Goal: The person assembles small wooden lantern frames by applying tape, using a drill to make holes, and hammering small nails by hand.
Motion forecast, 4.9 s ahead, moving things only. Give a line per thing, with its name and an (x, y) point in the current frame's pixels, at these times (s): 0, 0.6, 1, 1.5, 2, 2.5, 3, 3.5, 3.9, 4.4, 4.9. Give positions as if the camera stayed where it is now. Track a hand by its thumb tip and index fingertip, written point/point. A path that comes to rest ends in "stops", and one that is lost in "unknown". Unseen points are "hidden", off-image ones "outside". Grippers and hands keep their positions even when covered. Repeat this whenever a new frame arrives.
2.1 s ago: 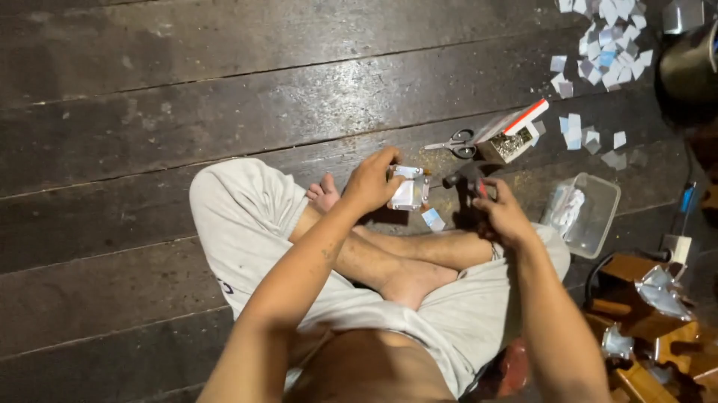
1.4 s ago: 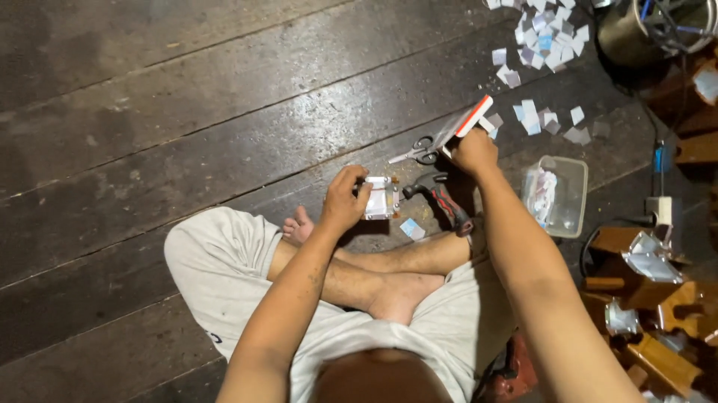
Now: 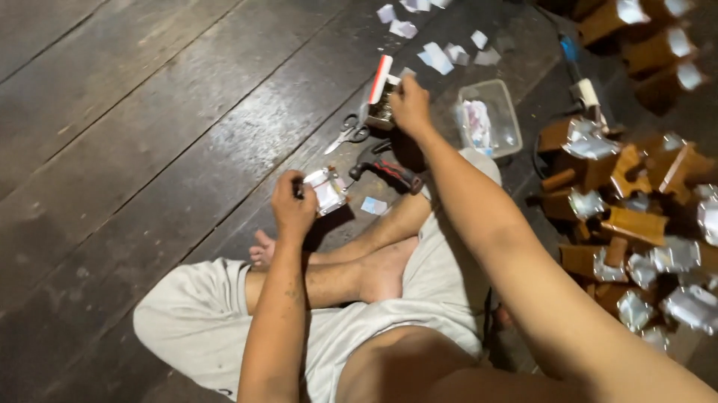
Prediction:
red and black claw hammer: (387, 171) (387, 171) (387, 171) (387, 171) (387, 171) (387, 171) (381, 161) (346, 187) (328, 185) stops
left hand: (307, 184)/(302, 175) (305, 185)/(297, 180) (303, 188)/(294, 178) (303, 185)/(290, 187) (303, 185)/(289, 189) (304, 186)/(291, 190) (305, 185)/(294, 189) (303, 185)/(290, 189) (303, 186)/(291, 189) stops
right hand: (394, 94)/(396, 91) (353, 176)/(351, 170) (322, 162)/(321, 157) (303, 182)/(302, 179) (304, 179)/(303, 178) (307, 177)/(314, 159) (393, 173)/(402, 166) (352, 213)/(354, 186) (335, 208)/(330, 190) stops

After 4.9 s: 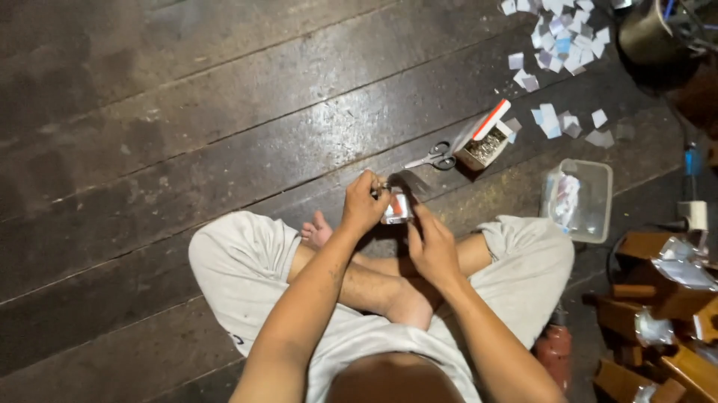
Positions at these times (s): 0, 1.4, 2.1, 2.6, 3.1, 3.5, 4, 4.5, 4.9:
red and black claw hammer: (411, 196) (451, 198) (444, 203) stops
left hand: (384, 193)/(374, 191) (390, 191)/(387, 192) (384, 187)/(380, 185) (381, 194)/(381, 184) (380, 194)/(380, 168) (385, 194)/(385, 171) (386, 194)/(388, 175) (383, 195)/(390, 179) (383, 195)/(390, 181)
right hand: (410, 225)/(413, 207) (438, 207)/(447, 188) (399, 188)/(393, 183) (399, 194)/(397, 189) (392, 189)/(391, 182) (396, 193)/(397, 186) (392, 190)/(392, 185) (523, 335)/(528, 321) (550, 332)/(547, 323)

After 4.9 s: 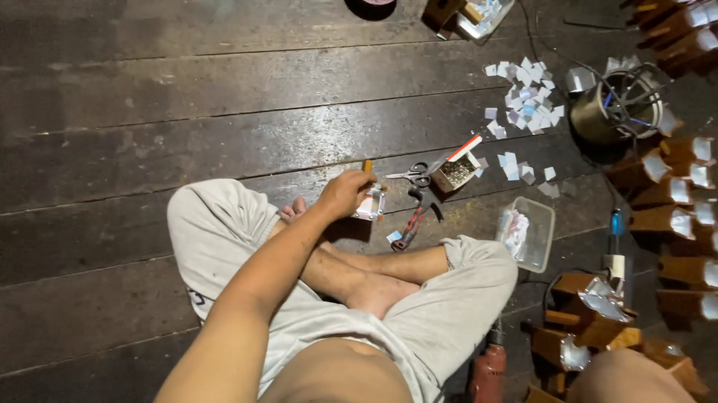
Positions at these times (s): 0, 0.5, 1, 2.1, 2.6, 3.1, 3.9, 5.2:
red electric drill: (488, 374) (488, 374) (488, 374) (486, 379) (534, 372) (569, 268) (426, 167) (397, 156)
right hand: (491, 349)/(489, 342) (491, 352)/(485, 350) (490, 345)/(488, 340) (478, 390)/(453, 392) (527, 402)/(524, 383) (563, 327)/(616, 300) (448, 213)/(466, 169) (428, 202)/(433, 151)

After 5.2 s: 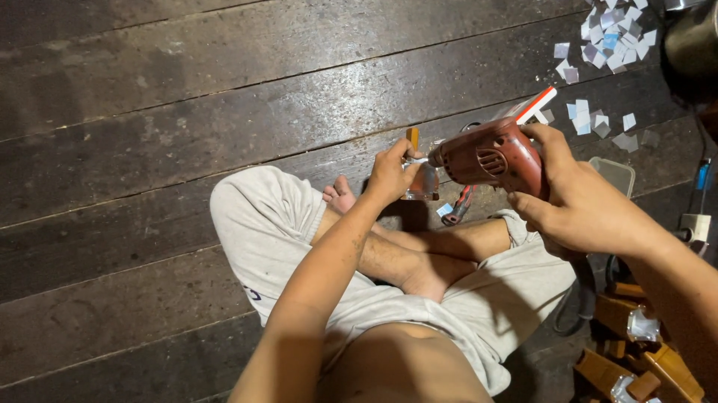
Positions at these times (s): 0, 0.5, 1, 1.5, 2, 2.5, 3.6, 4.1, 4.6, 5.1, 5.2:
red electric drill: (496, 160) (487, 160) (519, 161) (502, 166) (498, 163) (501, 163) (499, 162) (494, 163) (545, 175) (657, 385) (618, 391)
right hand: (517, 200)/(522, 132) (511, 201)/(516, 133) (545, 206)/(565, 135) (525, 206)/(542, 145) (521, 204)/(539, 143) (522, 203)/(541, 143) (518, 202)/(537, 143) (508, 204)/(527, 147) (555, 224)/(587, 161) (613, 387)/(625, 391) (569, 391)/(578, 397)

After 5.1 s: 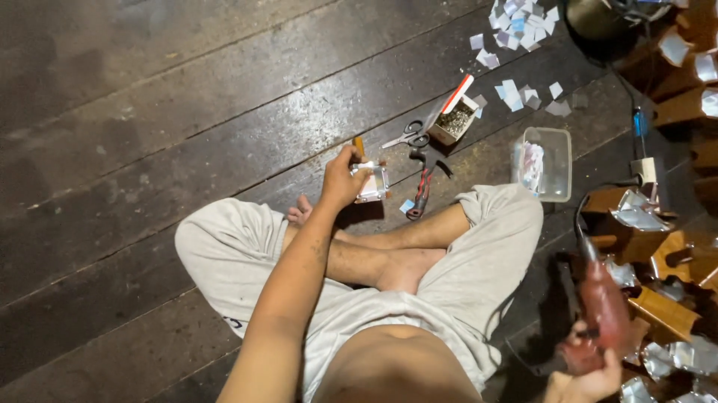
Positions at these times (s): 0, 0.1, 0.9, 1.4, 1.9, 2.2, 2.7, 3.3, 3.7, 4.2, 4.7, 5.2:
red and black claw hammer: (423, 185) (423, 185) (423, 185) (423, 185) (423, 185) (423, 185) (423, 185) (423, 185) (423, 185) (423, 185) (434, 174) (443, 181)
red electric drill: (602, 311) (585, 331) (522, 299) stops
left hand: (368, 169)/(361, 159) (370, 169)/(363, 160) (367, 171)/(362, 162) (365, 171)/(356, 162) (369, 170)/(357, 163) (370, 169)/(358, 163) (370, 169)/(358, 164) (370, 169)/(358, 164) (371, 169)/(356, 166) (371, 170)/(357, 168) (372, 169)/(361, 166) (368, 168)/(354, 172)
right hand: (589, 331)/(600, 333) (559, 349)/(568, 353) (543, 328)/(564, 338) (539, 175)/(552, 171) (455, 125)/(455, 121) (456, 111)/(457, 108) (462, 111)/(460, 106) (399, 149)/(395, 144) (376, 157)/(374, 158) (391, 148)/(400, 143) (424, 177)/(425, 177) (424, 192)/(430, 180)

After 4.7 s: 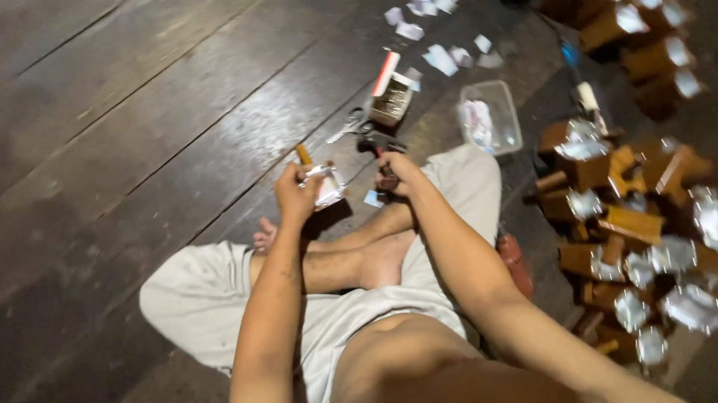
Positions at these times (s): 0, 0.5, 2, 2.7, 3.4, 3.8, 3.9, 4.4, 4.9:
red and black claw hammer: (383, 159) (385, 166) (337, 179) (344, 168) (339, 175) (331, 179) (350, 162) (380, 165) (380, 165)
left hand: (319, 175)/(306, 176) (314, 176)/(300, 185) (314, 179)/(302, 189) (310, 179)/(299, 191) (307, 178)/(299, 189) (312, 178)/(310, 174) (314, 178)/(304, 177) (304, 185)/(292, 176) (304, 183)/(294, 179)
right hand: (374, 164)/(376, 164) (372, 183)/(375, 169) (347, 202)/(341, 171) (348, 196)/(345, 166) (351, 197)/(343, 168) (348, 200)/(341, 171) (358, 189)/(358, 164) (388, 139)/(392, 134) (381, 99)/(380, 92)

